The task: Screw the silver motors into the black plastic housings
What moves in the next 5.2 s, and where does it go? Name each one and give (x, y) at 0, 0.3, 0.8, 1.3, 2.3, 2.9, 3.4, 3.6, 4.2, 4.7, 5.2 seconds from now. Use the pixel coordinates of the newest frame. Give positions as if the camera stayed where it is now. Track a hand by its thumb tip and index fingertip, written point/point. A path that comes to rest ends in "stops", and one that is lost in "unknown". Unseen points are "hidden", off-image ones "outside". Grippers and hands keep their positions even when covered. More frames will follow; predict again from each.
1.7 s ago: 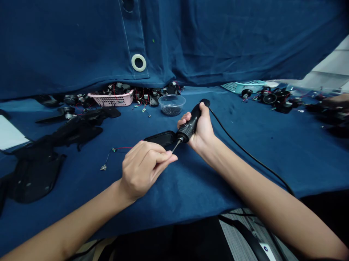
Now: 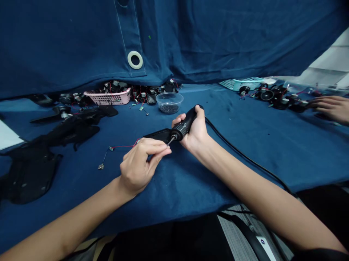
black corded electric screwdriver: (186, 123) (186, 124) (186, 124) (186, 124) (186, 125) (186, 126) (185, 126) (186, 126) (186, 126) (185, 127) (182, 129)
left hand: (168, 150)/(166, 149) (169, 149)/(168, 151) (167, 150)/(169, 152) (170, 151)/(167, 147) (163, 150)/(164, 151) (165, 150)/(166, 153) (165, 150)/(166, 148) (166, 152)/(164, 148) (163, 151)/(163, 151) (166, 151)/(166, 151) (172, 150)/(167, 139)
right hand: (197, 105)/(187, 115) (196, 106)/(187, 115) (196, 108)/(187, 116) (196, 108)/(188, 116) (195, 108)/(187, 117) (194, 109)/(187, 117) (184, 112)/(187, 118) (186, 112)/(188, 119) (186, 113)/(188, 119) (184, 114)/(187, 119) (181, 115)/(183, 121)

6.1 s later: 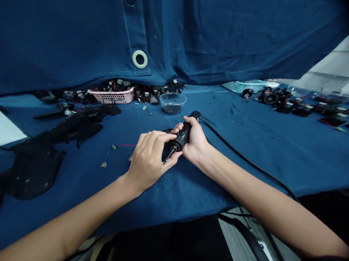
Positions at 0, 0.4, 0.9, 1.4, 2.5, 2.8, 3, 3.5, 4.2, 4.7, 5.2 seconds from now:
black corded electric screwdriver: (184, 133) (206, 103) (206, 48) (186, 84) (185, 84) (181, 83) (175, 83) (176, 77) (173, 75) stops
black plastic housing with silver motor: (166, 144) (157, 141) (178, 140) (177, 142) stops
left hand: (180, 152)/(175, 138) (156, 160)/(151, 133) (172, 151)/(172, 135) (171, 153)/(169, 138) stops
right hand: (184, 117)/(186, 124) (205, 86)/(206, 94) (193, 45)/(192, 66) (171, 82)/(176, 97) (168, 85)/(175, 103) (163, 88)/(170, 106) (156, 91)/(166, 105) (156, 88)/(166, 103) (162, 86)/(162, 94) (159, 90)/(162, 95) (163, 87)/(163, 98)

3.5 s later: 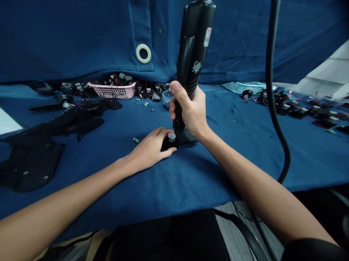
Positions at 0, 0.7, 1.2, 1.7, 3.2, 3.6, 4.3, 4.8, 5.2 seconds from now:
left hand: (176, 148)/(175, 134) (176, 148)/(176, 134) (176, 148)/(176, 134) (176, 148)/(175, 134) (184, 126)/(177, 123) (179, 139)/(174, 124) (178, 148)/(176, 132) stops
right hand: (170, 79)/(175, 96) (178, 76)/(173, 87) (175, 80)/(173, 88) (178, 78)/(174, 91) (179, 75)/(175, 95) (180, 75)/(175, 95) (182, 75)/(177, 95) stops

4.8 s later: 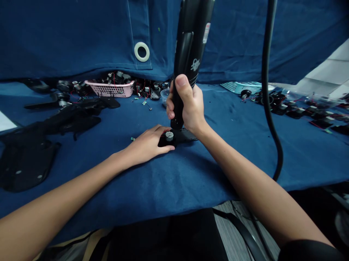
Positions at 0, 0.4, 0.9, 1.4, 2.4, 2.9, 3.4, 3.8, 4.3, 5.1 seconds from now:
right hand: (178, 71)/(174, 93) (177, 73)/(176, 93) (177, 73)/(175, 94) (175, 72)/(174, 93) (175, 73)/(171, 93) (171, 77)/(170, 93) (171, 78)/(174, 92) (170, 78)/(171, 93) (172, 77)/(171, 93) (164, 125)/(168, 131)

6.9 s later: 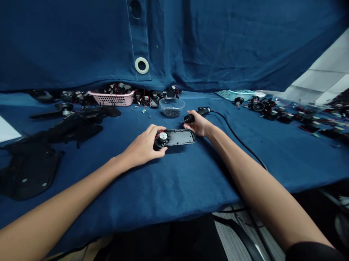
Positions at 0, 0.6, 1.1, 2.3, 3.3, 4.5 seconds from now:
black corded electric screwdriver: (197, 114) (196, 117) (196, 117) (196, 117) (196, 117) (200, 103)
black plastic housing with silver motor: (175, 138) (164, 126) (161, 121) (156, 124) (157, 132) (154, 130)
left hand: (166, 148)/(167, 130) (158, 130)/(153, 117) (148, 117)/(142, 115) (149, 126)/(147, 119) (154, 140)/(154, 127) (154, 138)/(150, 125)
right hand: (188, 112)/(187, 120) (178, 124)/(188, 128) (164, 122)/(166, 126) (158, 125)/(161, 131) (170, 133)/(155, 133) (198, 98)/(200, 98)

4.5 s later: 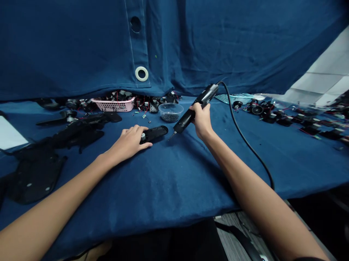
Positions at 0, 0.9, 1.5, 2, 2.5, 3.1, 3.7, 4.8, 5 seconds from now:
black corded electric screwdriver: (195, 109) (184, 119) (184, 119) (183, 120) (183, 120) (183, 120) (183, 120) (189, 115) (189, 115)
black plastic housing with silver motor: (152, 135) (153, 135) (153, 135) (154, 135) (153, 135) (154, 135) (157, 138) (165, 150) (165, 150)
left hand: (152, 143)/(148, 131) (152, 144)/(149, 129) (152, 144)/(149, 129) (152, 144)/(149, 129) (152, 144)/(149, 129) (152, 143)/(149, 130) (154, 146)/(153, 131) (158, 156)/(163, 148) (158, 156)/(163, 148)
right hand: (193, 104)/(196, 104) (186, 96)/(179, 108) (186, 96)/(180, 109) (186, 96)/(180, 110) (187, 96)/(179, 110) (186, 97)/(178, 108) (186, 96)/(179, 108) (190, 96)/(188, 105) (189, 96)/(187, 104)

